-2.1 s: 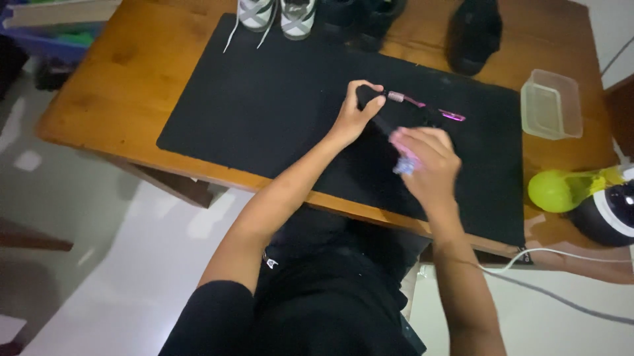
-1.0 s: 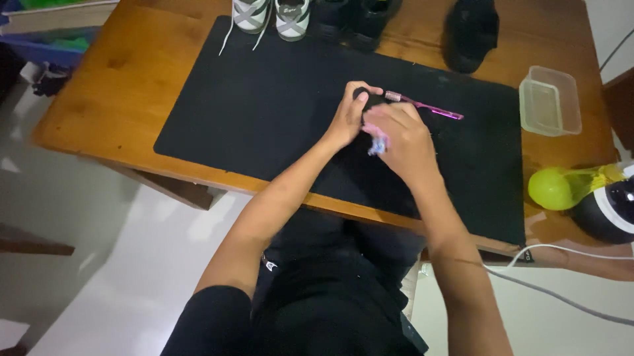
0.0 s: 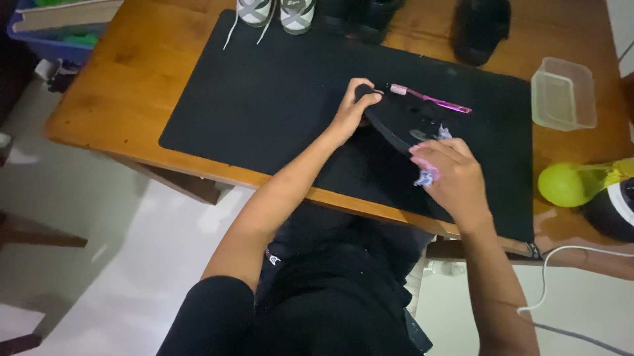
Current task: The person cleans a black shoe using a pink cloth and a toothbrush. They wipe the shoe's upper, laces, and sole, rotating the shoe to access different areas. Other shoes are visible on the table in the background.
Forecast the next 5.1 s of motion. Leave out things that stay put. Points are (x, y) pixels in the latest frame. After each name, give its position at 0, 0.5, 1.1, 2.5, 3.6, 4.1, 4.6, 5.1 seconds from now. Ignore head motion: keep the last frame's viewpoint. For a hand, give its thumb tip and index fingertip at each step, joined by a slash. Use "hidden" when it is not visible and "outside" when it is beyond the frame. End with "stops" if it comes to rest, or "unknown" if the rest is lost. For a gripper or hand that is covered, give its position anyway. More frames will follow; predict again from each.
black lace-up shoe: (398, 150) (403, 153) (416, 147) (424, 163) (426, 176) (423, 172) (408, 172) (418, 169)
pink patterned cloth: (427, 169) (478, 190) (384, 167) (424, 209) (372, 152) (366, 146) (382, 131) (444, 122)
left hand: (380, 93)/(373, 86) (375, 95)/(368, 84) (383, 102)/(379, 81) (381, 95)/(386, 94) (353, 103)/(365, 80) (349, 103)/(364, 76) (370, 95)/(339, 63) (384, 95)/(345, 58)
right hand: (419, 158)/(413, 159) (455, 184)/(453, 173) (387, 158)/(380, 150) (415, 212)/(408, 194) (376, 142)/(371, 135) (370, 136)/(365, 128) (397, 125)/(372, 115) (445, 125)/(425, 109)

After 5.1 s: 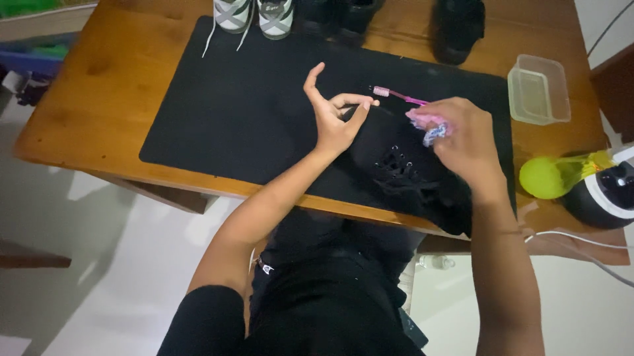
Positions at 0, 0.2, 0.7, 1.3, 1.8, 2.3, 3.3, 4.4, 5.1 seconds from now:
black lace-up shoe: (406, 173) (405, 176) (403, 176) (395, 175) (418, 170) (407, 162) (404, 163) (399, 163) (402, 157)
pink patterned cloth: (429, 126) (412, 125) (421, 148) (475, 205) (470, 203) (412, 195) (390, 203) (369, 212) (368, 215)
left hand: (369, 102)/(329, 66) (377, 106)/(333, 61) (367, 104)/(340, 71) (357, 108)/(363, 91) (383, 167)/(381, 125) (371, 201)/(355, 147) (367, 211)/(358, 157) (362, 205)/(354, 161) (361, 207)/(356, 162)
right hand: (430, 129)/(410, 114) (407, 123)/(390, 114) (413, 146)/(403, 142) (469, 208)/(461, 191) (466, 196)/(470, 182) (404, 187)/(413, 182) (383, 200)/(388, 190) (367, 199)/(373, 198) (364, 206)/(364, 203)

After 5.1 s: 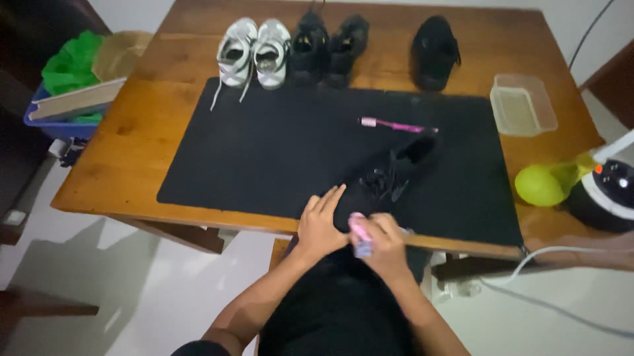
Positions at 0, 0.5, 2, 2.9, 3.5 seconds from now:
black lace-up shoe: (386, 178) (385, 184) (389, 183) (387, 185) (354, 188)
pink patterned cloth: (361, 235) (380, 237) (359, 242) (382, 231) (448, 193)
left hand: (355, 229)/(344, 186) (357, 234)/(344, 187) (352, 232)/(345, 189) (356, 233)/(343, 190) (303, 203)/(291, 168)
right hand: (356, 227)/(355, 223) (373, 229)/(370, 224) (352, 235)/(346, 232) (378, 231)/(370, 229) (438, 193)/(452, 175)

